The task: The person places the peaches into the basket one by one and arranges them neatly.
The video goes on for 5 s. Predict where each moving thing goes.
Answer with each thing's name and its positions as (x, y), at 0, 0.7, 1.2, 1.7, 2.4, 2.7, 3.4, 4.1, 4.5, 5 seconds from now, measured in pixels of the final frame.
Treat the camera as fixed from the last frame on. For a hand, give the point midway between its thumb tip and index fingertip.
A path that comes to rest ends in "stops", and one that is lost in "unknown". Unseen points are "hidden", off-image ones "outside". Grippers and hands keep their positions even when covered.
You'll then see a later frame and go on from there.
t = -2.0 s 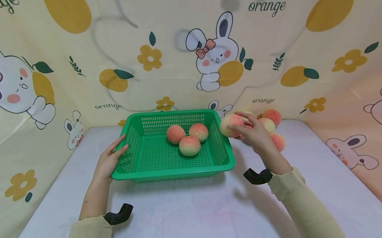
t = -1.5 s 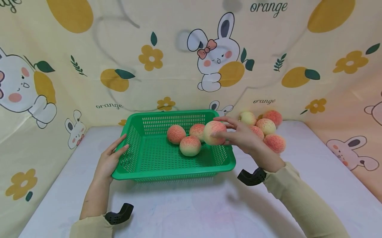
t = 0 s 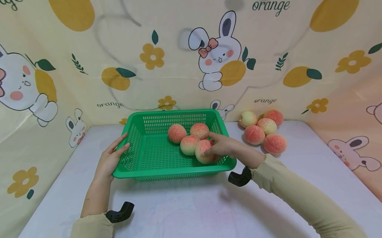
small red peach: (254, 135) (254, 135) (254, 135) (254, 135) (254, 135) (254, 135) (253, 133) (244, 136) (241, 140) (241, 138)
right hand: (205, 147) (206, 148) (212, 140) (220, 134) (239, 125) (248, 123) (253, 125) (247, 133) (243, 137) (243, 133)

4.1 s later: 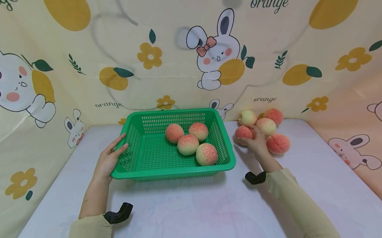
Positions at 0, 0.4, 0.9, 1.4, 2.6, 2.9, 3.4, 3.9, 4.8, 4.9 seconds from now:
small red peach: (244, 136) (240, 139) (240, 138) (239, 128) (214, 116) (206, 116) (191, 117) (175, 119) (156, 125) (155, 126)
right hand: (246, 132) (242, 136) (242, 132) (242, 122) (218, 111) (209, 111) (193, 112) (177, 113) (157, 120) (155, 121)

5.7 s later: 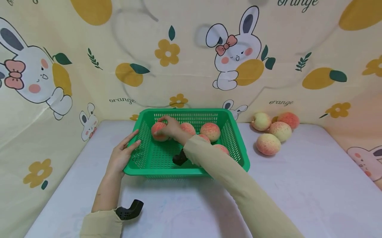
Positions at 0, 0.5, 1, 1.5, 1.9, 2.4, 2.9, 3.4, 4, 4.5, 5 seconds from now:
right hand: (160, 127) (162, 129) (167, 124) (177, 121) (189, 122) (208, 125) (230, 122) (247, 121) (264, 129) (270, 136) (275, 139)

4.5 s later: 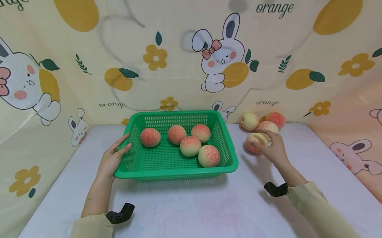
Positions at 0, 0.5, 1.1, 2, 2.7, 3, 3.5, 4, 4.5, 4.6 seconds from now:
large pink and cream peach: (257, 143) (256, 143) (255, 143) (250, 139) (246, 131) (243, 127) (238, 124) (224, 122) (210, 121) (207, 122)
right hand: (257, 135) (262, 138) (258, 139) (252, 131) (252, 126) (251, 123) (244, 120) (229, 118) (214, 117) (210, 118)

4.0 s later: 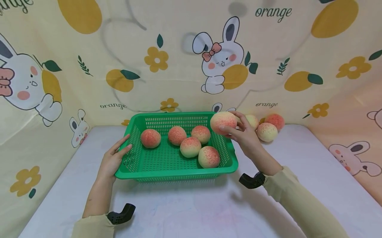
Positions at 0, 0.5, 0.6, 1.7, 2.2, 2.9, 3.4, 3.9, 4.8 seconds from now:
large pink and cream peach: (224, 123) (210, 122) (207, 123) (180, 126) (169, 134) (157, 150) (151, 152) stops
right hand: (229, 119) (214, 118) (210, 119) (182, 122) (170, 129) (158, 147) (152, 148) (152, 145) (168, 132)

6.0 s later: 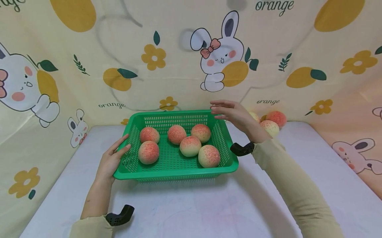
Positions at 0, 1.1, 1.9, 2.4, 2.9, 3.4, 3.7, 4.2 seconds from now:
pale yellow peach with red blush: (252, 118) (252, 118) (248, 119) (240, 121) (238, 121) (238, 122) (237, 125) (238, 126)
right hand: (215, 106) (246, 108) (251, 111) (247, 115) (243, 118) stops

